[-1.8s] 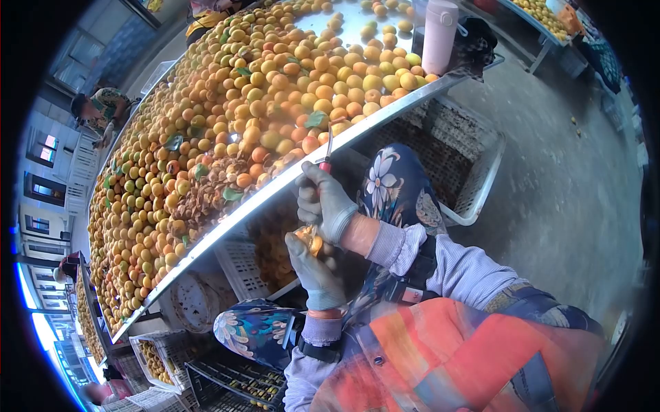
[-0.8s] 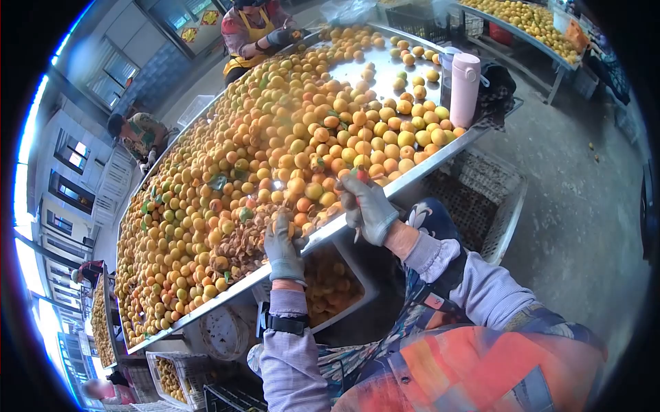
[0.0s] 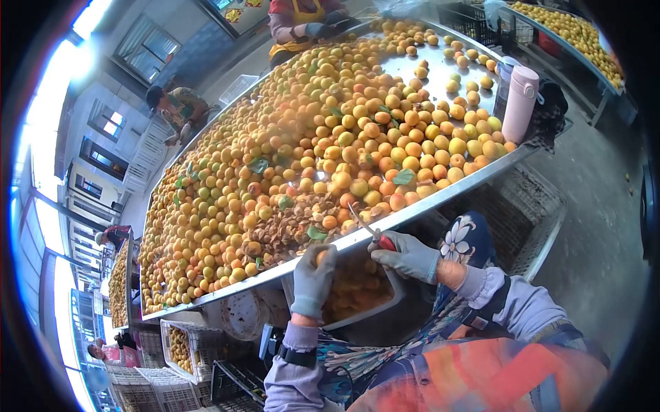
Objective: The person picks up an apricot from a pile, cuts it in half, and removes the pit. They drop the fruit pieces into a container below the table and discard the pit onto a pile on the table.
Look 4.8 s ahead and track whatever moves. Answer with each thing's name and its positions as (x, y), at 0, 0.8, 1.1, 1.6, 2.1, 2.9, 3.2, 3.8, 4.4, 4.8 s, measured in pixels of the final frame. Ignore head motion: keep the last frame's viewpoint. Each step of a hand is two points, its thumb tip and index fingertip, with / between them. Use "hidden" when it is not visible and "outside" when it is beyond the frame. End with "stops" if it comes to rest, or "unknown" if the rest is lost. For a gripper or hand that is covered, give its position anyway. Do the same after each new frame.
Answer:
red-handled curved knife: (377, 236) (392, 183) (412, 163) (417, 163) (418, 165) (402, 171) (362, 208) (340, 252) (352, 282) (352, 289)
yellow-orange apricot: hidden hidden hidden hidden hidden (325, 142) (318, 211) (322, 252) (329, 279) (334, 285)
left hand: (330, 252)/(329, 248) (311, 179)/(302, 169) (334, 139)/(321, 130) (354, 133)/(345, 124) (353, 115)/(349, 101) (327, 144)/(317, 130) (316, 221)/(311, 202) (319, 268)/(315, 239) (322, 288)/(325, 257) (337, 293)/(331, 261)
right hand: (373, 253)/(374, 253) (399, 181)/(376, 195) (421, 160)/(395, 173) (424, 163)/(400, 171) (424, 164)/(400, 175) (403, 179)/(391, 185) (365, 219)/(356, 225) (354, 267)/(351, 273) (361, 291)/(366, 301) (358, 301)/(364, 310)

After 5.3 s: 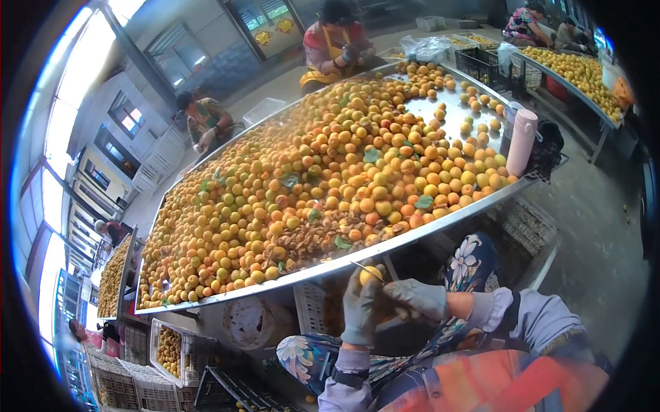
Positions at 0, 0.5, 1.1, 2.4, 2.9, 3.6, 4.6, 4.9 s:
red-handled curved knife: (379, 279) (381, 280) (384, 279) (367, 273) (367, 267) (362, 288) (359, 257) (369, 261)
yellow-orange apricot: (370, 277) (372, 275) (378, 276) hidden hidden hidden (350, 320) (371, 321)
left hand: (370, 275)/(371, 262) (368, 274)/(372, 262) (373, 273)/(378, 266) (364, 288)/(368, 291) (363, 280)/(367, 282) (365, 292)/(379, 293) (329, 314)/(356, 306) (355, 310)/(375, 306)
right hand: (386, 287)/(390, 305) (388, 287)/(390, 307) (392, 285)/(391, 309) (364, 282)/(372, 288) (360, 275)/(365, 279) (366, 302)/(371, 292) (348, 268)/(344, 271) (354, 282)/(351, 287)

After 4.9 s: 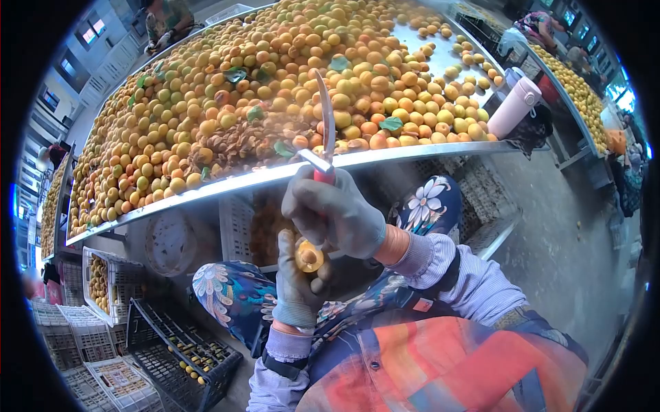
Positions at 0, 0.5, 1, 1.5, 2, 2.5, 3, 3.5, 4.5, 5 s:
red-handled curved knife: (325, 167) (344, 181) (362, 168) (357, 165) (382, 95) (369, 80) (363, 88) (372, 65) (384, 91) hidden
yellow-orange apricot: (308, 256) (329, 261) (335, 256) (340, 252) (333, 159) (325, 135) (317, 137) (305, 120) hidden hidden
left hand: (290, 239)/(315, 237) (307, 233)/(327, 241) (309, 232)/(335, 238) (315, 222)/(337, 229) (310, 129)/(330, 151) (307, 110)/(330, 135) (301, 121)/(319, 131) (289, 96)/(305, 111) (258, 109)/(253, 98) unknown
right hand: (297, 196)/(290, 203) (310, 199)/(314, 220) (341, 167)/(342, 194) (334, 166)/(335, 190) (364, 84)/(356, 99) (349, 69)/(343, 85) (350, 77)/(341, 86) (355, 58)/(346, 67) (371, 97)/(358, 102) unknown

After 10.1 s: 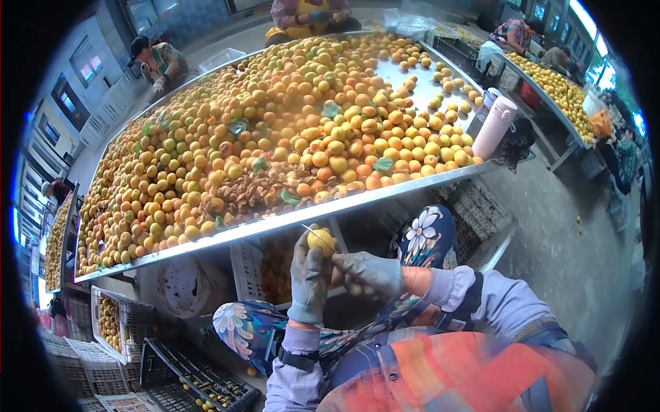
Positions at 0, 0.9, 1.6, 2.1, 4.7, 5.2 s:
left hand: (318, 247)/(317, 229) (317, 245)/(324, 236) (318, 245)/(328, 240) (317, 238)/(335, 241) unknown

